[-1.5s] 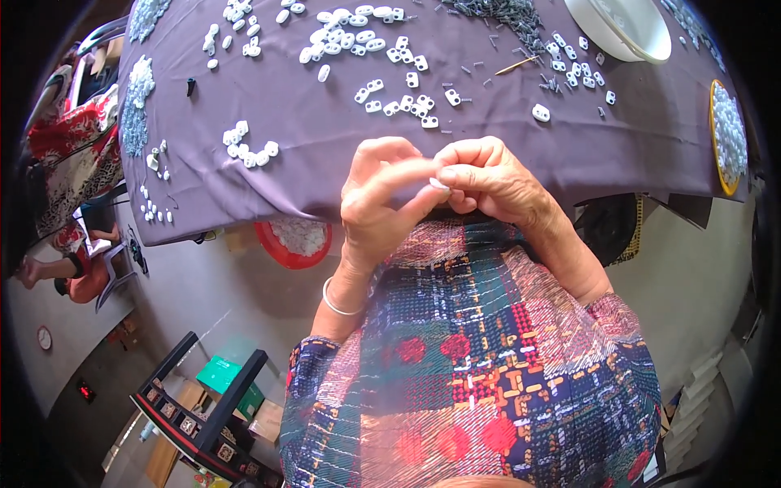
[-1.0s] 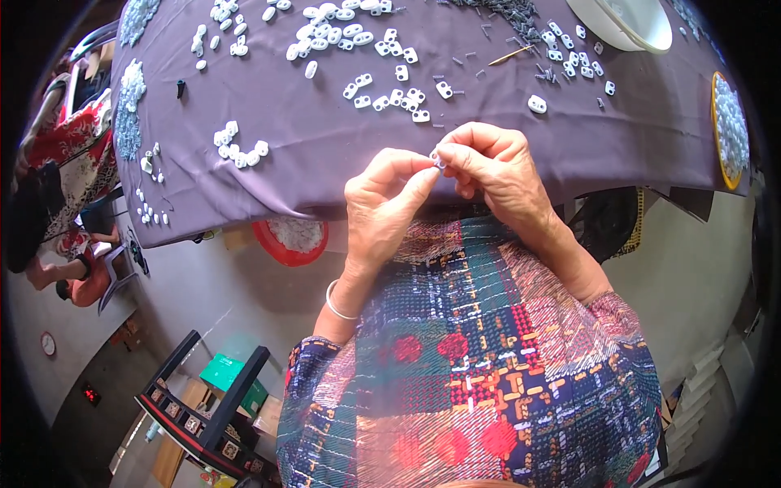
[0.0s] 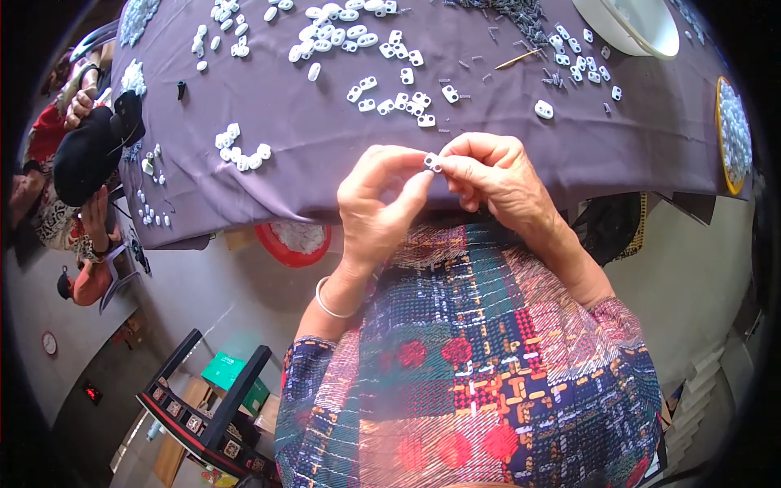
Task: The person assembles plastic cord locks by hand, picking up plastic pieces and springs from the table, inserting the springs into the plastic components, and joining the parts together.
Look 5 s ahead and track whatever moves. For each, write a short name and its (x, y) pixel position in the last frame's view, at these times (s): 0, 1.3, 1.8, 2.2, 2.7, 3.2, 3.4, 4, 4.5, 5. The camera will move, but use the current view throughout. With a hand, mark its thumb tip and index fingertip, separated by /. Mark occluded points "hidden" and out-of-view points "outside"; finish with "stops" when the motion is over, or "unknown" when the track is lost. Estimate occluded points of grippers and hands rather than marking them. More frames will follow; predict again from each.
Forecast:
white two-hole plastic plunger: (433, 162) (457, 145) (443, 150) (442, 151) (440, 153) (436, 153) (433, 150) (434, 141) stops
left hand: (423, 173)/(421, 160) (430, 148)/(422, 138) (426, 155)/(415, 140) (425, 155)/(413, 145) (425, 155)/(413, 145) (424, 156)/(412, 145) (422, 152)/(410, 140) (419, 149)/(410, 136) (430, 150)/(432, 144) (433, 153)/(434, 150)
right hand: (444, 162)/(439, 169) (466, 144)/(463, 143) (452, 152)/(451, 149) (449, 153)/(451, 152) (447, 153)/(449, 154) (443, 152)/(445, 155) (440, 151)/(439, 151) (440, 142)/(436, 147) (446, 139)/(440, 145) (443, 146)/(439, 150)

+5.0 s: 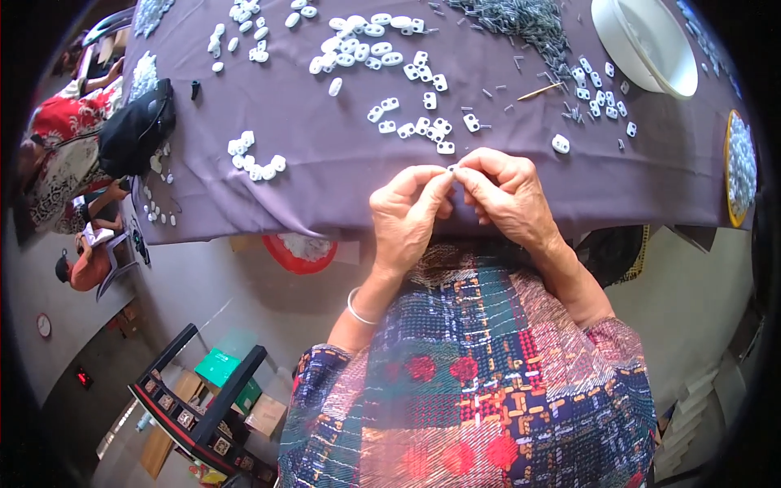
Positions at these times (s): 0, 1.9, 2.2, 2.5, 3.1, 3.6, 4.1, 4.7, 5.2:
white two-hole plastic plunger: (453, 170) hidden (461, 157) (461, 159) (462, 159) (451, 170) (438, 175) (436, 180) (433, 182)
white oval plastic housing: (334, 87) (344, 86) (380, 148) (397, 167) (406, 180) (416, 186) (420, 184) (426, 187) (424, 181)
small gray metal spring: hidden hidden (451, 163) (451, 162) (451, 164) (440, 175) (431, 180) hidden hidden
left hand: (447, 177)/(448, 173) (339, 93)/(334, 85) (367, 152)/(375, 138) (383, 169)/(394, 158) (389, 177)/(403, 172) (401, 181)/(412, 175) (407, 184)/(415, 177) (419, 188)/(424, 178) unknown

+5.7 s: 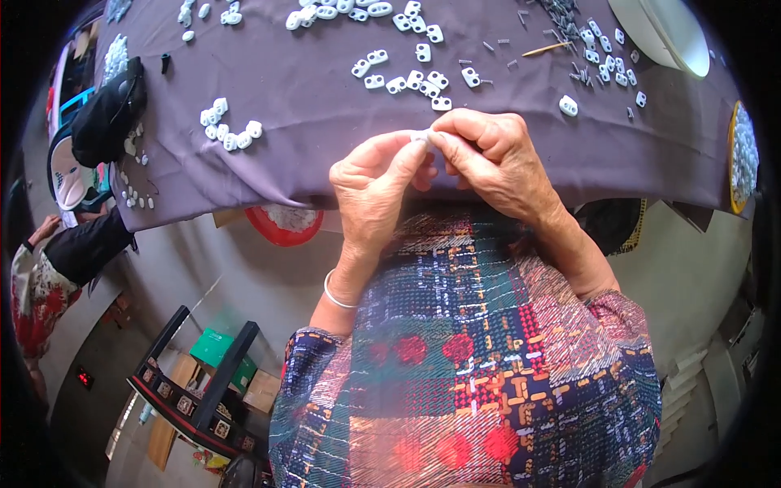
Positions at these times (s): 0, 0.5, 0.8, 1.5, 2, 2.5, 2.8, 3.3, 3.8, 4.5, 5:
white two-hole plastic plunger: (427, 134) (430, 136) (436, 141) (435, 148) (433, 149) (379, 123) (345, 109) (313, 91) (284, 76) stops
white oval plastic housing: (419, 137) (423, 134) (429, 139) (430, 144) (428, 146) (373, 120) (338, 106) (306, 88) (280, 74) stops
white two-hole plastic plunger: (470, 77) (470, 77) (470, 77) (470, 77) (470, 77) (470, 77) (470, 77) (467, 74) (453, 91) (470, 103) (485, 89)
left hand: (417, 143)/(420, 135) (406, 142)/(423, 139) (413, 142)/(431, 139) (417, 142)/(425, 142) (419, 144)/(426, 144) (416, 147)/(421, 144) (336, 105)/(334, 106) (314, 80)/(300, 67) (399, 134)/(396, 124) (400, 138)/(399, 130) (425, 146)/(420, 135)
right hand: (435, 134)/(433, 138) (432, 155)/(431, 123) (440, 149)/(433, 118) (436, 156)/(450, 145) (434, 158)/(447, 148) (428, 167)/(438, 155) (515, 77)/(514, 63) (467, 78)/(474, 64) (460, 90)/(457, 74) (478, 104)/(474, 93) (495, 113)/(485, 96)

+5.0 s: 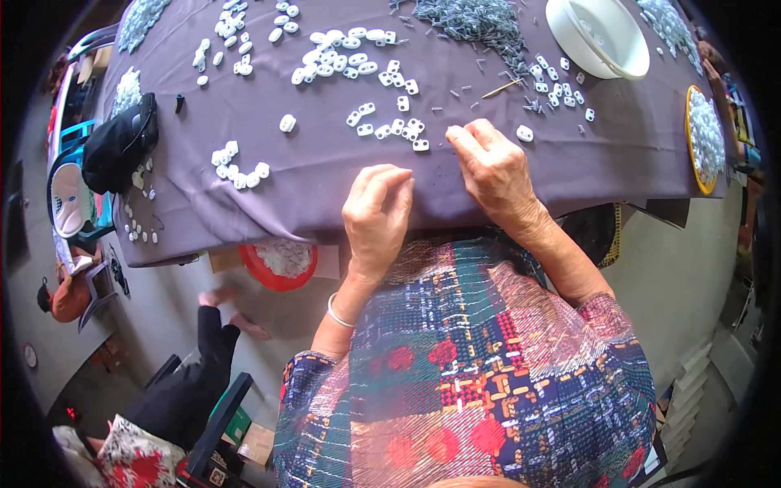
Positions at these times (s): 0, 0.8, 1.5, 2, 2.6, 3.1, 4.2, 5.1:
white two-hole plastic plunger: (453, 129) (467, 147) (451, 158) (447, 159) (442, 168) (440, 159) (434, 154) (439, 149)
left hand: (408, 184)/(403, 174) (426, 112)/(425, 101) (431, 169)/(421, 152) (431, 172)/(419, 153) (429, 177)/(418, 160) (411, 164)/(417, 158) (429, 162)/(429, 158) (438, 156)/(439, 152)
right hand: (464, 151)/(454, 137) (472, 151)/(472, 146) (458, 156)/(449, 158) (454, 160)/(447, 160) (446, 168)/(440, 168) (445, 158)/(438, 162) (443, 153)/(438, 155) (450, 147)/(445, 149)

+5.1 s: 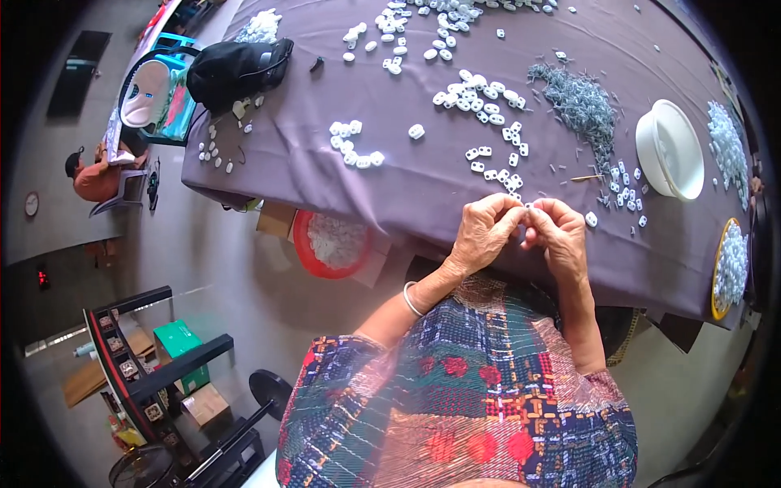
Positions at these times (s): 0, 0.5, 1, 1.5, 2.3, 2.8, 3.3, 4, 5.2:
white two-hole plastic plunger: (419, 133) (419, 131) (404, 135) (389, 139) stops
white oval plastic housing: (415, 131) (416, 128) (401, 133) (386, 137) stops
white two-hole plastic plunger: (528, 206) (529, 206) (527, 209) (526, 206) (526, 207) (529, 207) (528, 208) (526, 208) (521, 229)
white oval plastic housing: (438, 98) (438, 98) (441, 103) (471, 155) (457, 182) (449, 198) (448, 199) (455, 195) (500, 234)
small gray metal spring: hidden (520, 208) (519, 211) (517, 208) (517, 209) (521, 209) (520, 210) (518, 210) (514, 232)
left hand: (522, 212)/(523, 210) (428, 134)/(420, 119) (430, 102)/(423, 97) (462, 159)/(465, 156) (461, 186)/(464, 177) (425, 208)/(424, 191) (450, 206)/(442, 194) (454, 198)/(452, 196) (494, 232)/(499, 226)
right hand: (534, 209)/(528, 209) (534, 207)/(529, 207) (532, 209)/(527, 212) (532, 207)/(527, 209) (532, 209)/(527, 208) (534, 210)/(529, 208) (534, 210)/(528, 209) (532, 209)/(526, 208) (526, 232)/(522, 232)

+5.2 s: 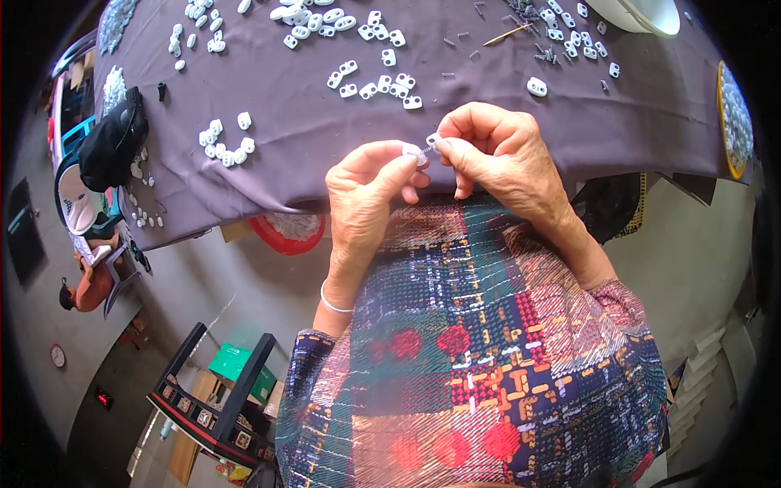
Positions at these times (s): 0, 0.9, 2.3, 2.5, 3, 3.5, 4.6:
white two-hole plastic plunger: (433, 142) (427, 149) (409, 133) (416, 138) (421, 149) (418, 154) (420, 165)
white oval plastic housing: (415, 155) (417, 156) (403, 131) (411, 136) (416, 145) (412, 150) (415, 162)
left hand: (404, 158)/(408, 146) (414, 163)/(415, 149) (385, 141)/(397, 132) (387, 140)/(402, 135) (398, 149)/(407, 150) (399, 156)/(405, 155) (403, 164)/(405, 164)
right hand: (441, 143)/(438, 144) (435, 150)/(433, 153) (416, 149)/(411, 109) (419, 151)/(417, 119) (421, 162)/(432, 146) (418, 164)/(429, 151) (418, 174)/(426, 158)

